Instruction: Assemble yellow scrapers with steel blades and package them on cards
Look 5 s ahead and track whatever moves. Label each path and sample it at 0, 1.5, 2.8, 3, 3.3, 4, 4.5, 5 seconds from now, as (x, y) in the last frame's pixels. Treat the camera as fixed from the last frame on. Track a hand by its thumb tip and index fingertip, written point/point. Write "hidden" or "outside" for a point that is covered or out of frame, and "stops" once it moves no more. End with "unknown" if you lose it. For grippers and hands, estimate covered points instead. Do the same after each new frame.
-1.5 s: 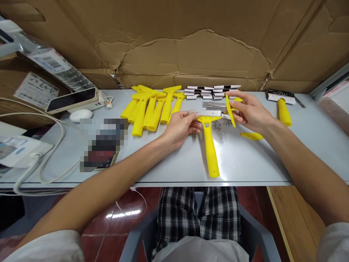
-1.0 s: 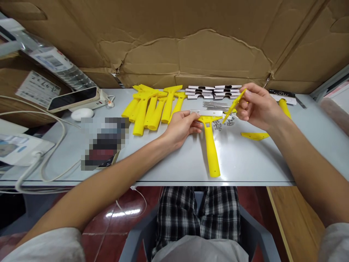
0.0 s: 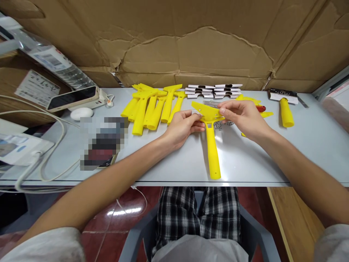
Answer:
yellow scraper handle with steel blade: (212, 144) (212, 145) (214, 143) (215, 142) (216, 140) (216, 139) (216, 139) (218, 143)
left hand: (203, 117)/(205, 117) (202, 116)/(203, 117) (199, 114)/(201, 115) (200, 114)/(204, 118) (199, 113)/(203, 118) (198, 112)/(201, 116) (199, 112)/(201, 117) (202, 115)/(206, 120)
right hand: (215, 109)/(218, 113) (215, 116)/(216, 111) (218, 115)/(220, 116) (219, 115)/(220, 116) (225, 110)/(224, 116) (227, 128)/(221, 130) (227, 126)/(224, 128) (216, 114)/(224, 118)

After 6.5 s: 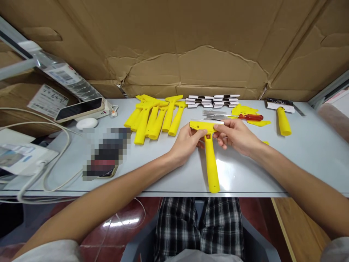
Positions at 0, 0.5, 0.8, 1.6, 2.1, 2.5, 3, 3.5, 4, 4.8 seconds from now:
yellow scraper handle with steel blade: (210, 156) (211, 155) (211, 154) (227, 134) (226, 137) (225, 139) (219, 145) (217, 149) (215, 149) (215, 151)
yellow plastic clamp plate: (205, 127) (205, 126) (206, 126) (223, 109) (221, 113) (219, 114) (215, 119) (214, 122) (211, 122) (209, 124)
left hand: (211, 130)/(209, 129) (210, 130)/(207, 130) (208, 128)/(206, 129) (208, 136)/(213, 133) (210, 139)/(212, 138) (208, 137)/(210, 139) (205, 120)/(205, 121) (204, 124)/(207, 121) (202, 123)/(197, 112) (203, 124)/(197, 116)
right hand: (212, 127)/(213, 132) (213, 128)/(215, 132) (214, 127)/(215, 131) (232, 111)/(234, 114) (228, 114)/(231, 117) (227, 115)/(231, 118) (223, 120)/(224, 124) (219, 123)/(222, 127) (219, 124)/(219, 128) (217, 126)/(219, 129)

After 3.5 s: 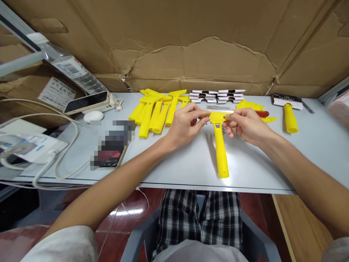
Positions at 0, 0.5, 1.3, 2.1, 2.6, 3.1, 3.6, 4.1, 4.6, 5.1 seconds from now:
yellow scraper handle with steel blade: (220, 144) (218, 144) (218, 146) (217, 146) (211, 146) (199, 143) (198, 138) (197, 137) (197, 135) (190, 132)
yellow plastic clamp plate: (218, 116) (214, 117) (213, 119) (213, 119) (211, 118) (211, 118) (212, 117) (212, 115) (211, 115) (206, 108)
left hand: (207, 119)/(211, 116) (206, 118)/(200, 106) (207, 118)/(201, 111) (206, 119)/(201, 110) (203, 117)/(198, 106) (205, 115)/(198, 105) (209, 130)/(211, 122) (208, 130)/(209, 111) (201, 130)/(207, 112) (203, 128)/(200, 122)
right hand: (223, 118)/(226, 122) (222, 119)/(223, 123) (220, 121)/(222, 124) (220, 120)/(223, 124) (218, 121)/(220, 126) (215, 130)/(219, 131) (217, 126)/(220, 130) (217, 125)/(220, 129) (214, 118)/(215, 127) (227, 112)/(227, 114)

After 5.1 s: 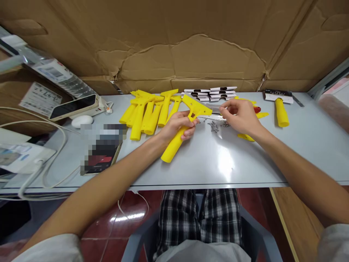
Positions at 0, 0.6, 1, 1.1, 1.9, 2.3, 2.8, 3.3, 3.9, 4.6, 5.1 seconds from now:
yellow scraper handle with steel blade: (182, 132) (182, 135) (184, 135) (183, 134) (184, 135) (187, 137) (188, 138) (189, 138) (189, 140) (186, 140) (186, 141)
yellow plastic clamp plate: (197, 106) (196, 110) (198, 110) (198, 111) (199, 111) (200, 112) (200, 113) (200, 113) (200, 115) (195, 113) (196, 113)
left hand: (195, 127)/(191, 121) (194, 128)/(189, 122) (195, 130)/(192, 122) (195, 130)/(190, 123) (195, 131)/(192, 124) (198, 134)/(195, 127) (200, 134)/(197, 129) (200, 134)/(196, 129) (201, 135)/(198, 131) (197, 128)/(194, 123) (197, 129)/(194, 125)
right hand: (219, 109)/(220, 112) (224, 125)/(218, 124) (221, 126)/(216, 127) (221, 125)/(216, 127) (221, 112)/(221, 115) (210, 115)/(214, 117) (212, 117)/(213, 119) (212, 117)/(212, 120) (211, 117)/(211, 121) (214, 117)/(208, 117) (216, 116)/(208, 115)

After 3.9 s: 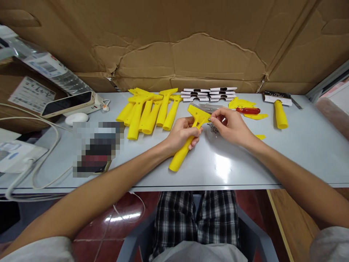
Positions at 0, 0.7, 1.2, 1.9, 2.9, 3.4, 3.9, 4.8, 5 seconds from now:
yellow scraper handle with steel blade: (188, 140) (185, 140) (185, 141) (183, 135) stops
yellow plastic clamp plate: (200, 115) (195, 113) (196, 113) (191, 109) (188, 107) stops
red-handled screwdriver: (239, 110) (239, 110) (239, 110) (237, 109) hidden hidden (251, 93) stops
left hand: (201, 135)/(198, 131) (196, 129)/(194, 123) (196, 130)/(194, 125) (192, 124)/(190, 119) (190, 123)/(187, 118) (190, 123)/(187, 118) stops
right hand: (211, 118)/(211, 121) (214, 118)/(208, 117) (216, 117)/(208, 115) (244, 113)/(246, 108) unknown

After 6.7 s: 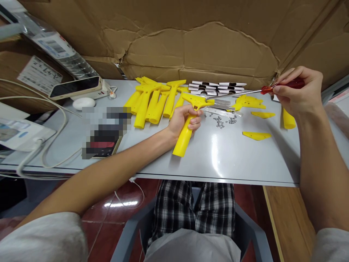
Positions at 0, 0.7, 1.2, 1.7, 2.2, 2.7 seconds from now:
red-handled screwdriver: (261, 90) (262, 92) (265, 90) (250, 103) (240, 111) hidden
left hand: (196, 114)/(193, 108) (195, 112)/(193, 106) (195, 112)/(193, 105) (195, 110)/(191, 105) (199, 113)/(193, 109) (203, 120)/(199, 114)
right hand: (268, 92)/(283, 88) (270, 93)/(283, 88) (274, 89)/(286, 87) (257, 104)/(262, 100) (243, 115)/(240, 114) (235, 118)/(234, 119)

